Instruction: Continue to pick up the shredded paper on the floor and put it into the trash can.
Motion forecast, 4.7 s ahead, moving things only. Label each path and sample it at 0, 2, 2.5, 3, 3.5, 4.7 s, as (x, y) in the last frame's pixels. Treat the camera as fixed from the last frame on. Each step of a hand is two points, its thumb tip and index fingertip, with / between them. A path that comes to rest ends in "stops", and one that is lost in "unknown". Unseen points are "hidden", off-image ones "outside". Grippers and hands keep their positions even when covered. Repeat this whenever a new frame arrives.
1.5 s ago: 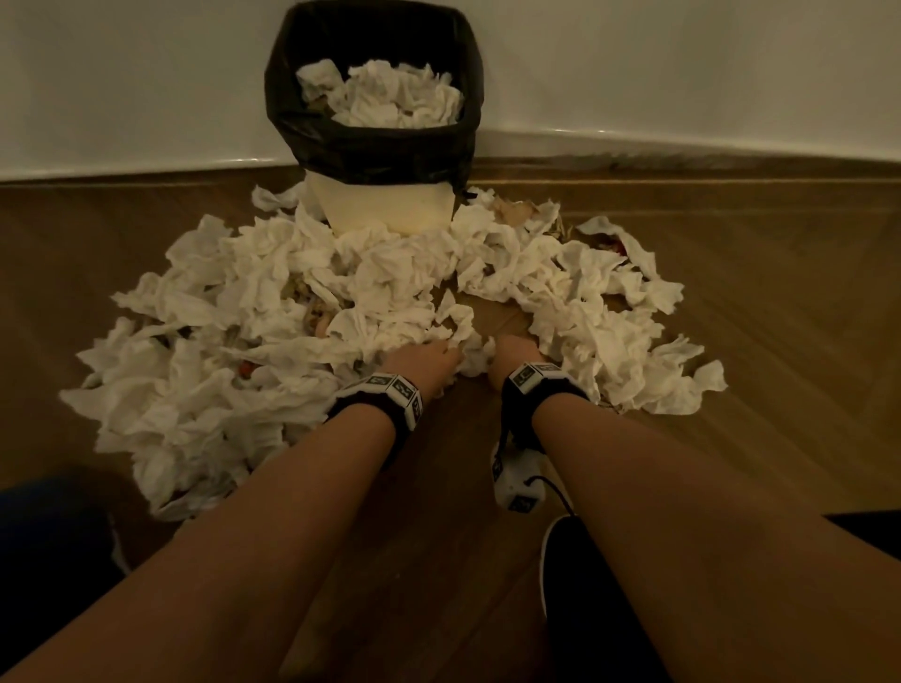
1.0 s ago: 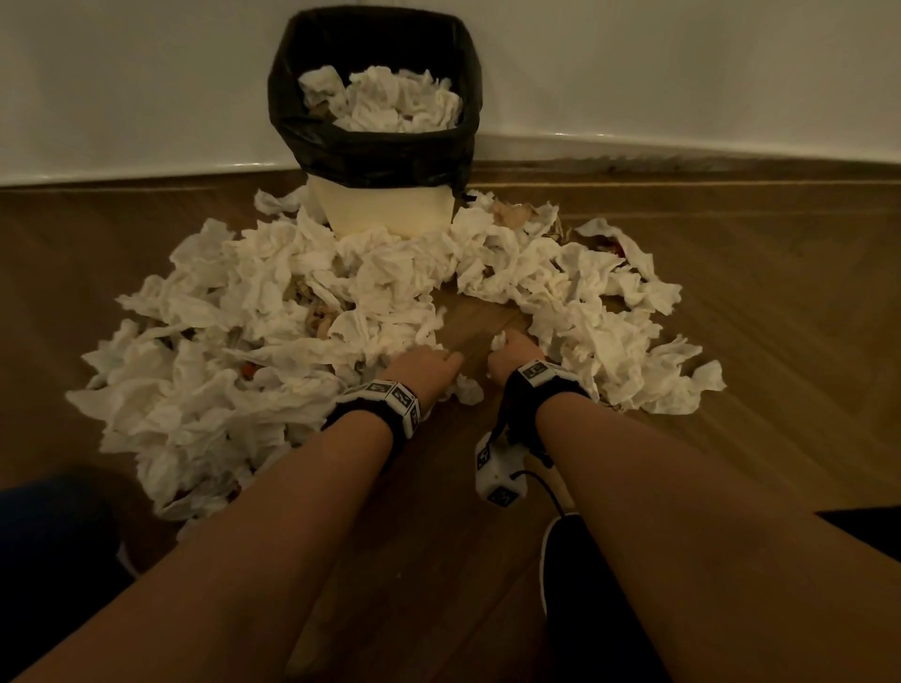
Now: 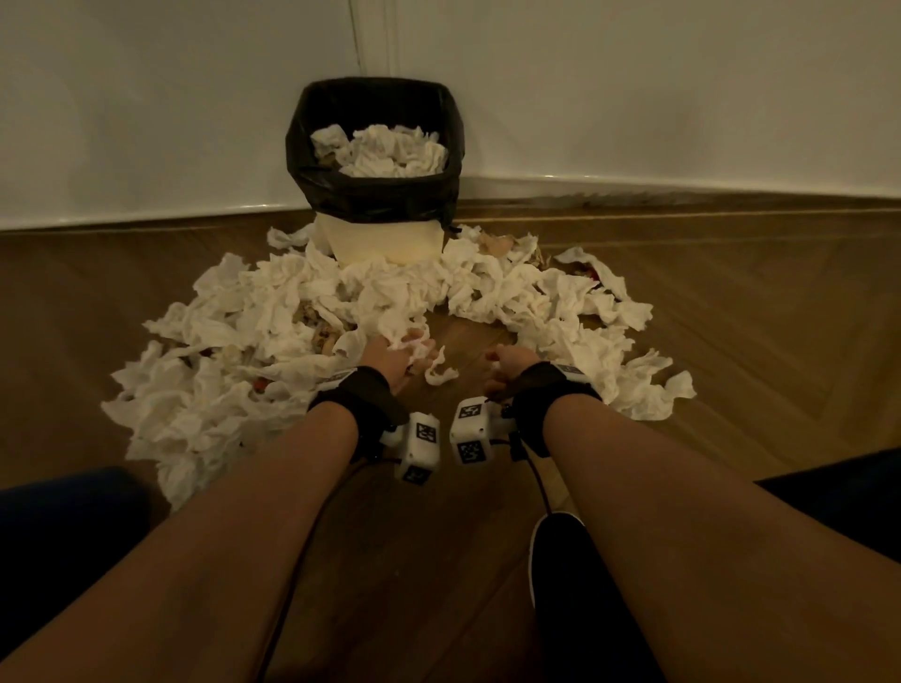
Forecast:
small white paper wad: (415, 352) (293, 103) (336, 132) (365, 146) hidden hidden
small white paper wad: (494, 365) (436, 117) (405, 145) hidden hidden hidden
curled white paper scrap: (439, 372) (439, 372) (439, 372) (439, 372) (439, 372) (422, 360)
left hand: (409, 349)/(395, 348) (302, 108)/(294, 83) (331, 135)/(335, 122) (349, 164)/(353, 166) (312, 219)/(327, 204) (388, 379)/(397, 362)
right hand: (486, 352)/(483, 355) (437, 69)/(439, 63) (403, 137)/(416, 143) (390, 184)/(402, 189) (420, 137)/(429, 160) (432, 362)/(438, 348)

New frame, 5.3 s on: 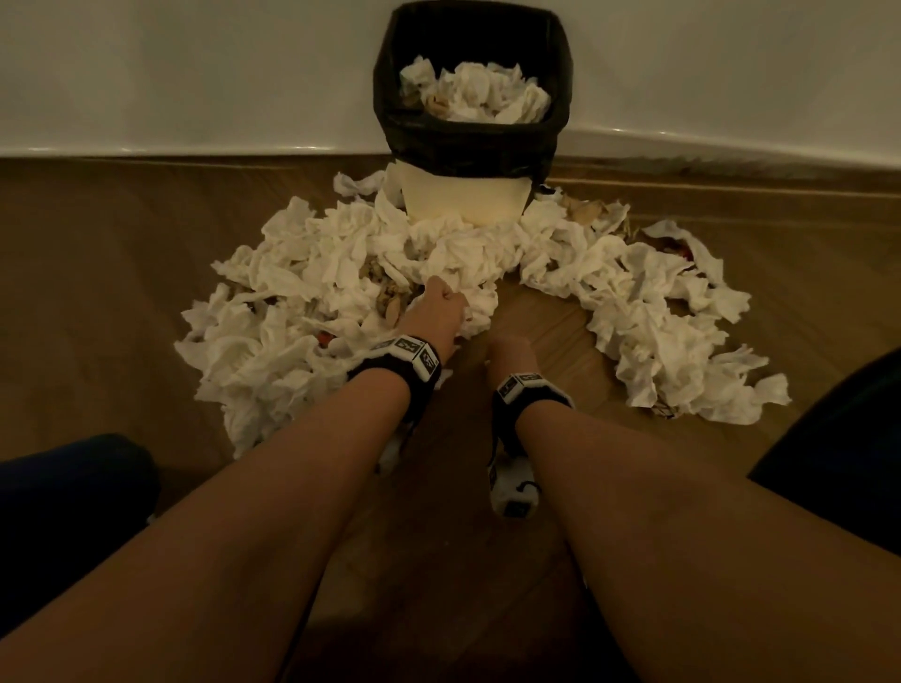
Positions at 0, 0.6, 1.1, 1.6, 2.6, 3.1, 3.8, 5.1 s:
curled white paper scrap: (499, 314) (500, 287) (544, 101) (557, 14) hidden hidden hidden hidden
small white paper wad: (450, 300) (441, 236) (447, 96) (389, 11) (474, 81) hidden hidden hidden
left hand: (445, 322)/(459, 309) (430, 256)/(434, 222) (449, 114)/(416, 88) outside/(373, 21) (464, 109)/(456, 126) (383, 121)/(410, 113) (257, 369)/(272, 369) (292, 441)/(293, 430)
right hand: (480, 354)/(485, 358) (498, 280)/(481, 270) (520, 106)/(520, 83) (546, 17)/(537, 19) (538, 133)/(533, 123) (539, 64)/(515, 69) (324, 360)/(327, 363) (314, 483)/(298, 463)

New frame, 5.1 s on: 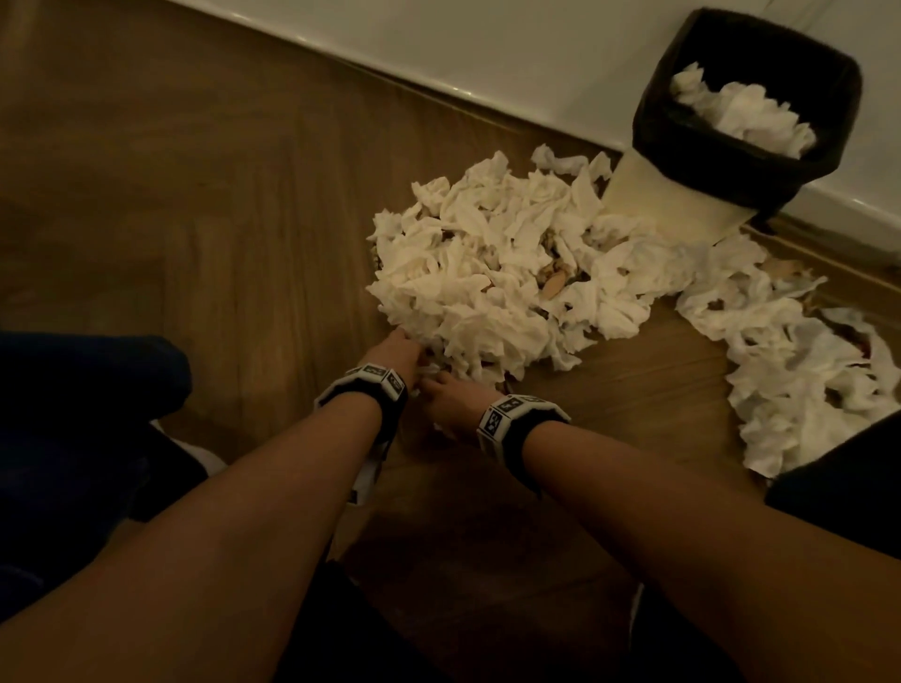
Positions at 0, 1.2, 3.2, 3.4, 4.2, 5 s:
handful of white paper shreds: (421, 355) (446, 204) (753, 43) (767, 49) hidden hidden
handful of white paper shreds: (439, 377) (647, 194) (872, 53) (866, 60) (836, 91) (836, 91)
left hand: (422, 361)/(422, 353) (453, 233)/(473, 208) (750, 52)/(758, 34) (760, 86)/(756, 64) (719, 45)/(730, 13) (457, 288)/(462, 274)
right hand: (433, 404)/(420, 382) (626, 200)/(643, 180) (828, 26)/(850, 78) unknown

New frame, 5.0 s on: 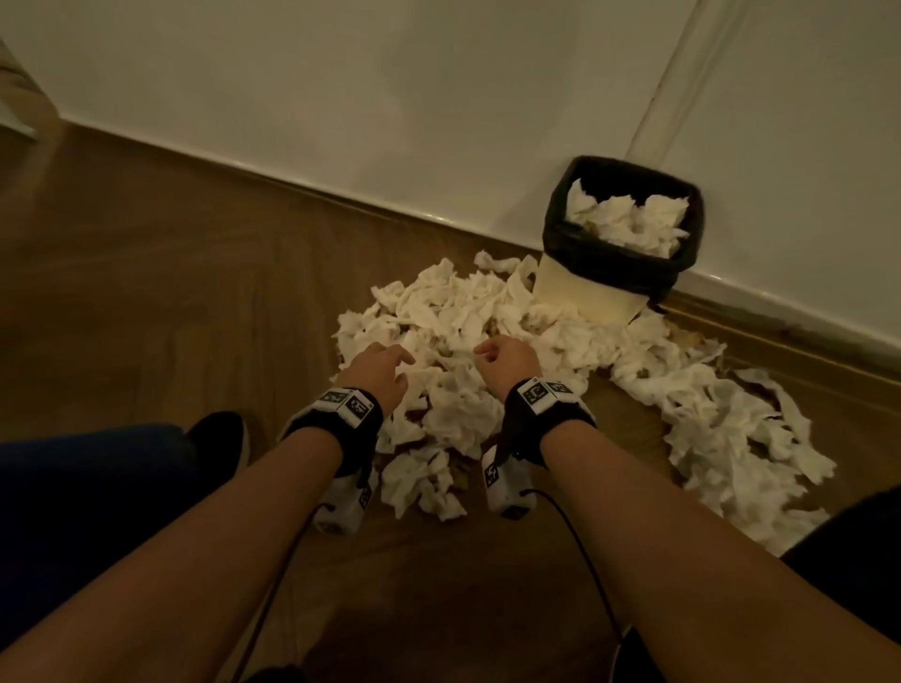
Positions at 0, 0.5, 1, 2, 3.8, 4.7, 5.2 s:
crumpled white paper bunch: hidden (386, 384) (386, 396) (367, 328) (623, 174) (603, 212) hidden
crumpled white paper bunch: hidden (445, 388) (437, 384) (481, 305) (705, 180) (648, 217) (620, 214)
left hand: (404, 372)/(410, 359) (397, 405)/(413, 408) (396, 412)/(386, 392) (361, 318)/(380, 318) (621, 155)/(625, 142) (612, 242)/(605, 248) (592, 223)/(595, 216)
right hand: (475, 353)/(475, 354) (441, 408)/(448, 386) (440, 384)/(456, 400) (480, 308)/(473, 298) (722, 173)/(699, 189) (627, 242)/(621, 254) (638, 199)/(642, 216)

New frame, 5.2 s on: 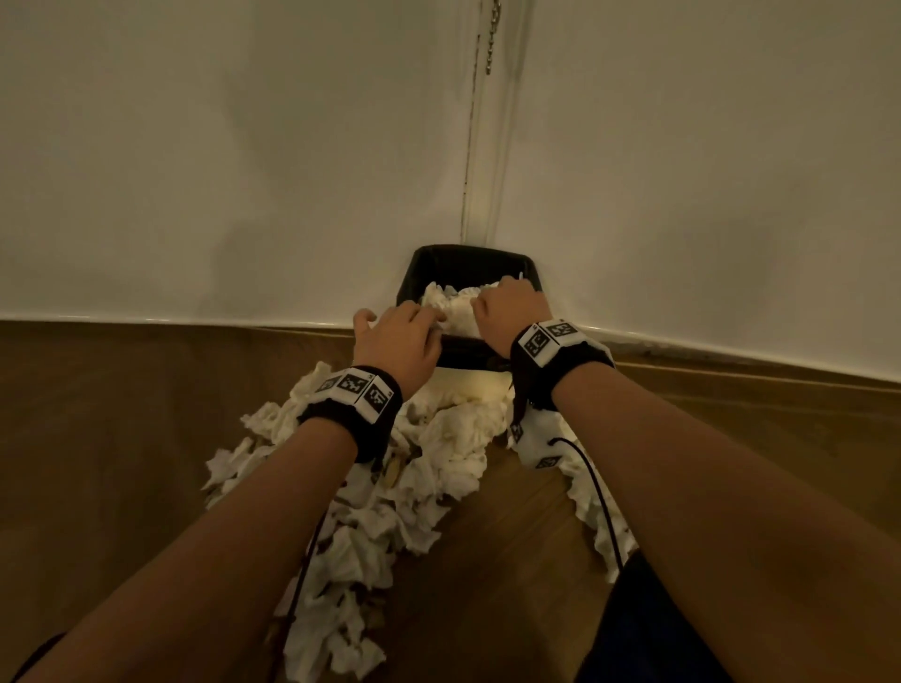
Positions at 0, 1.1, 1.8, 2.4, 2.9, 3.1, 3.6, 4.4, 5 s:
white paper scraps: hidden hidden (254, 571) (258, 590) (235, 554) (261, 515) (336, 428) (455, 289) (469, 300)
white paper scraps: hidden hidden (331, 545) (335, 536) (364, 513) (376, 497) (475, 398) (519, 289) (502, 305)
left hand: (435, 327)/(440, 315) (254, 556)/(260, 543) (253, 621)/(265, 574) (247, 612)/(255, 586) (225, 580)/(237, 550) (262, 506)/(262, 519) (328, 387)/(356, 368) (450, 283)/(463, 275) (447, 301)/(461, 284)
right hand: (473, 294)/(485, 302) (335, 522)/(341, 517) (350, 588)/(341, 558) (351, 540)/(339, 525) (364, 507)/(357, 504) (375, 476)/(377, 492) (483, 362)/(450, 367) (523, 285)/(530, 271) (517, 319)/(495, 291)

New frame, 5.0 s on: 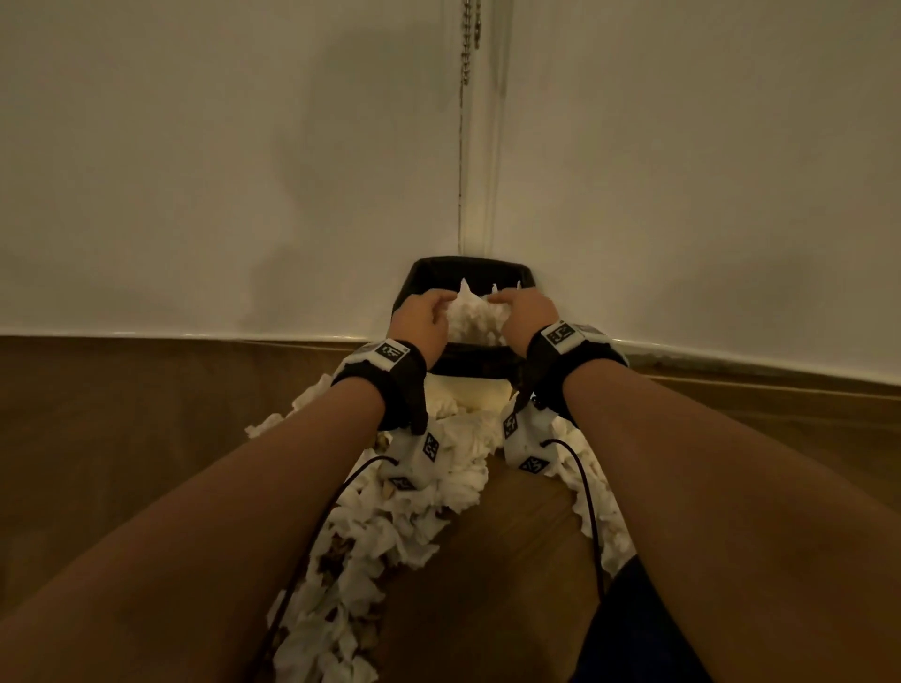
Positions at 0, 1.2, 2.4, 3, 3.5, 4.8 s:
torn white paper clump: hidden hidden (312, 602) (304, 540) (338, 459) (445, 294)
torn white paper clump: hidden hidden (362, 575) (362, 543) (388, 476) (540, 295)
left hand: (438, 306)/(452, 290) (277, 555)/(290, 548) (298, 601)/(306, 599) (266, 549)/(293, 516) (359, 453)/(357, 452) (457, 297)/(448, 278)
right hand: (509, 324)/(488, 298) (363, 521)/(362, 522) (371, 572)/(371, 578) (360, 548)/(360, 538) (365, 448)/(379, 456) (526, 309)/(526, 297)

